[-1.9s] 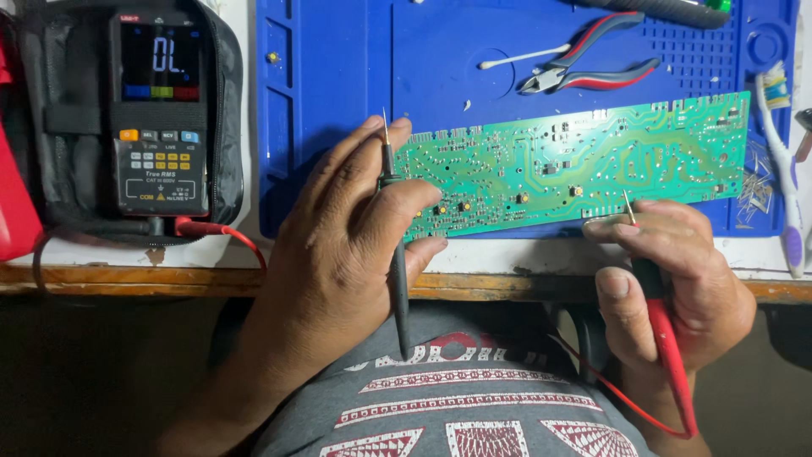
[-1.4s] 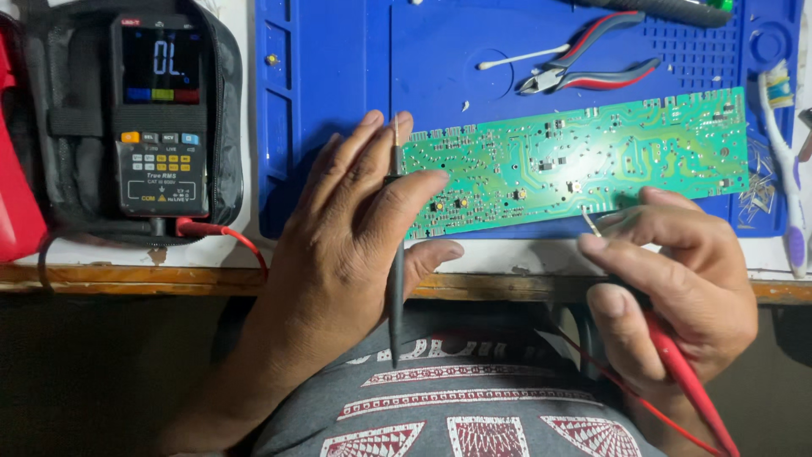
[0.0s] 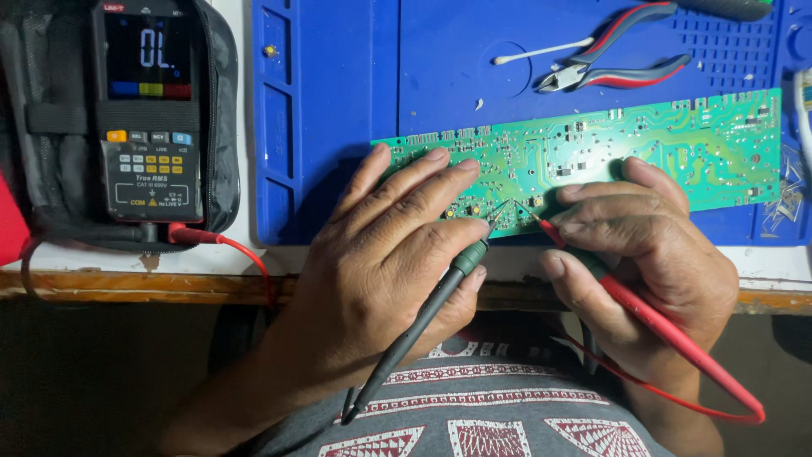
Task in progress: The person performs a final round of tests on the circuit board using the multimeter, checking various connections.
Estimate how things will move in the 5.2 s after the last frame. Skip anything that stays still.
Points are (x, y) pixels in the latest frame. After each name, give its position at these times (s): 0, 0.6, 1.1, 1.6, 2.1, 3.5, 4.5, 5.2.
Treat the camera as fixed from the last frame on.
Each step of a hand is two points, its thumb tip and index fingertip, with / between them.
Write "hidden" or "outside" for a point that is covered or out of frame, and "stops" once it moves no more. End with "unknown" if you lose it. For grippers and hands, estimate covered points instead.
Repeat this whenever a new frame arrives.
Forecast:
black multimeter probe: (429, 308) (430, 304) (425, 309) (421, 309) (417, 305) (408, 294) (423, 280) (424, 276)
red multimeter probe: (631, 301) (635, 298) (637, 303) (634, 304) (632, 304) (632, 309) (637, 317) (636, 317)
left hand: (475, 261)/(482, 234) (481, 250)/(486, 230) (472, 263)/(481, 240) (473, 261)/(478, 240) (476, 257)/(480, 236) (469, 252)/(474, 235) (499, 242)/(496, 220) (498, 229)/(492, 220)
right hand: (546, 255)/(568, 241) (543, 249)/(564, 236) (553, 258)/(567, 246) (546, 258)/(566, 249) (544, 256)/(566, 247) (541, 261)/(568, 258) (557, 257)/(582, 248) (552, 251)/(579, 249)

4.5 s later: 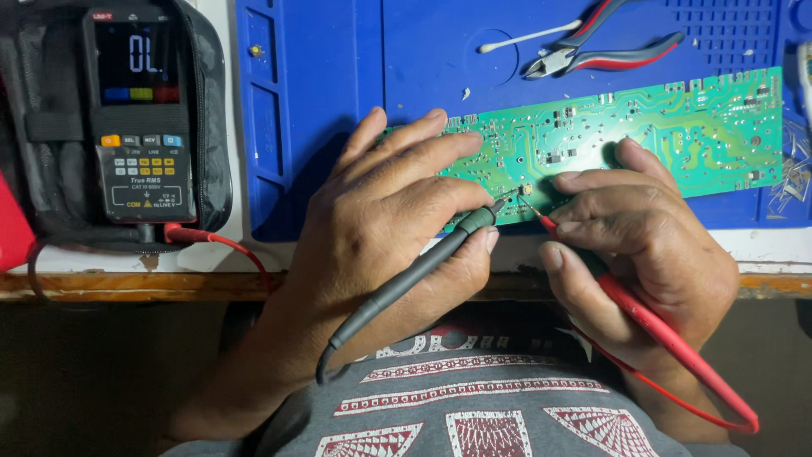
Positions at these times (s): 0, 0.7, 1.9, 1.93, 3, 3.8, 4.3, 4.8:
black multimeter probe: (412, 274) (413, 270) (383, 280) (383, 280) (379, 278) (380, 279) stops
left hand: (487, 234)/(484, 211) (486, 221)/(480, 212) (461, 240)/(454, 226) (461, 242)/(455, 227) (457, 241)/(457, 228) stops
right hand: (549, 247)/(573, 237) (545, 241)/(570, 239) (531, 260)/(553, 255) (530, 261)/(551, 256) (524, 253)/(548, 254) (536, 262)/(555, 257) stops

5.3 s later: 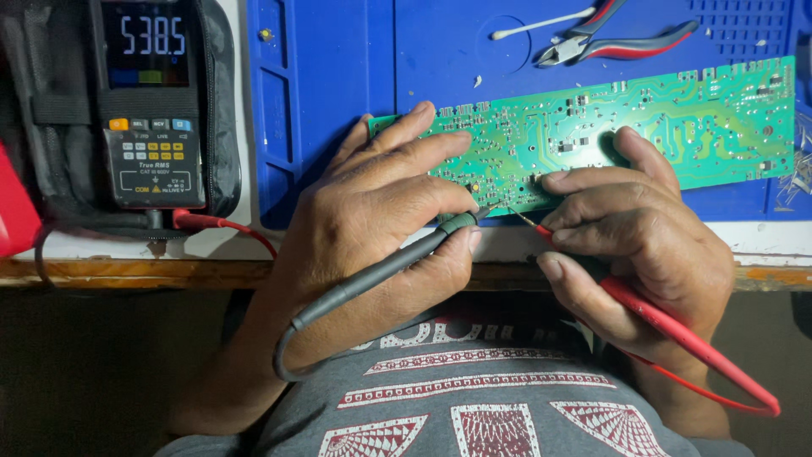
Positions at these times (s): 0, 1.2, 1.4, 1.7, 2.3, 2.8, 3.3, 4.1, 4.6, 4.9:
black multimeter probe: (388, 265) (384, 263) (384, 264) (384, 265) (385, 265) (379, 273) stops
red multimeter probe: (634, 303) (634, 302) (631, 303) (632, 301) (631, 301) (622, 310) (615, 307) (626, 307) stops
left hand: (468, 235)/(470, 223) (467, 233)/(471, 222) (465, 234)/(468, 226) (467, 235)/(467, 228) (467, 235)/(469, 229) (456, 235)/(455, 220) (453, 238)/(453, 228) (451, 240)/(455, 236) (452, 237)/(455, 236) (457, 235)/(455, 234)
right hand: (543, 254)/(566, 251) (539, 253)/(562, 250) (537, 254)/(558, 251) (534, 251)/(560, 250) (533, 251)/(559, 250) (531, 265)/(556, 255) (523, 264)/(550, 255) (537, 260)/(560, 255) (541, 259)/(562, 253) (531, 255)/(552, 253)

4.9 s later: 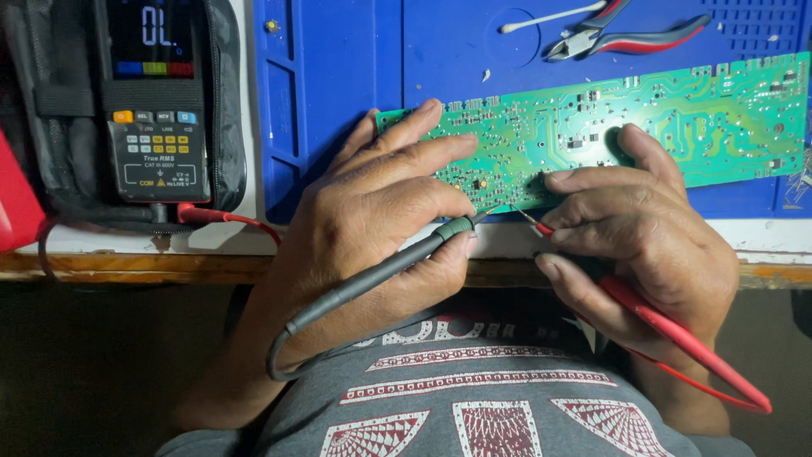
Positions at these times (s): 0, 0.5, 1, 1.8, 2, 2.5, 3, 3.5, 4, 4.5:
black multimeter probe: (384, 268) (418, 256) (428, 262) (393, 291) (392, 290) (392, 290) (392, 288) (391, 288) (404, 286) (408, 282)
red multimeter probe: (632, 301) (629, 271) (632, 262) (647, 300) (651, 298) (639, 305) (598, 317) (591, 318) (587, 312) (588, 300)
left hand: (464, 230)/(463, 230) (470, 245)/(467, 240) (476, 254)/(471, 246) (475, 256)/(459, 234) (474, 255)/(459, 234) (474, 249)/(458, 228) (476, 246)/(460, 228) (477, 243)/(463, 229) stops
right hand: (538, 251)/(560, 249) (569, 247)/(567, 237) (573, 244)/(568, 232) (553, 259)/(576, 251) (563, 269)/(580, 248) (571, 272)/(600, 232) (527, 258)/(552, 252) (516, 253)/(539, 249) (523, 255)/(541, 251) (524, 253)/(524, 253)

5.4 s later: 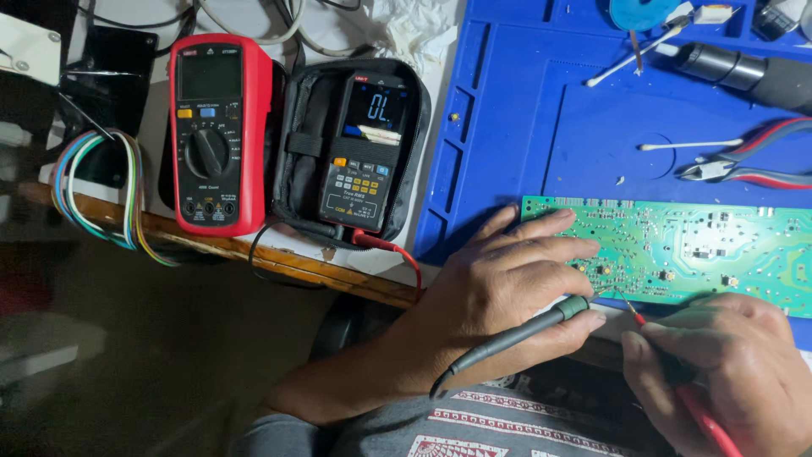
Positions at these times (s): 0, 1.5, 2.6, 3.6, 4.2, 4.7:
red multimeter probe: (688, 396) (691, 407) (687, 400) (697, 405) stops
right hand: (631, 333)/(646, 325) (621, 330)/(646, 338) stops

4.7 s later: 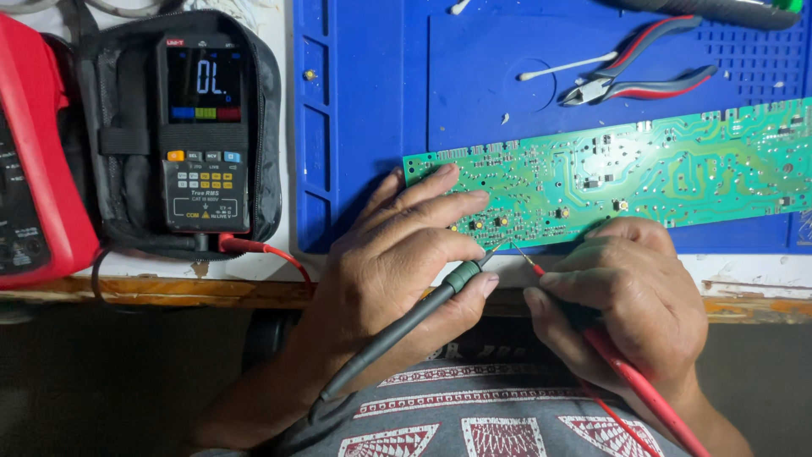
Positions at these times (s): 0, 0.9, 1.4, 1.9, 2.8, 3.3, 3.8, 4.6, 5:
black multimeter probe: (410, 319) (395, 328) (395, 329) (397, 326) (390, 336) hidden hidden (366, 378) (388, 335)
red multimeter probe: (606, 349) (602, 351) (597, 350) (595, 347) (609, 356) (655, 351) (641, 280) outside outside
left hand: (487, 278)/(478, 265) (467, 275)/(456, 267) (470, 275)/(455, 266) (471, 272)/(458, 266) (469, 281)/(469, 265) (621, 344)/(614, 347) unknown
right hand: (529, 288)/(552, 288) (520, 293)/(542, 284) (512, 299)/(537, 287) (511, 293)/(532, 286) (524, 305)/(551, 293) (584, 289)/(614, 286) (589, 259)/(600, 239) (756, 246)/(791, 225) (793, 231)/outside

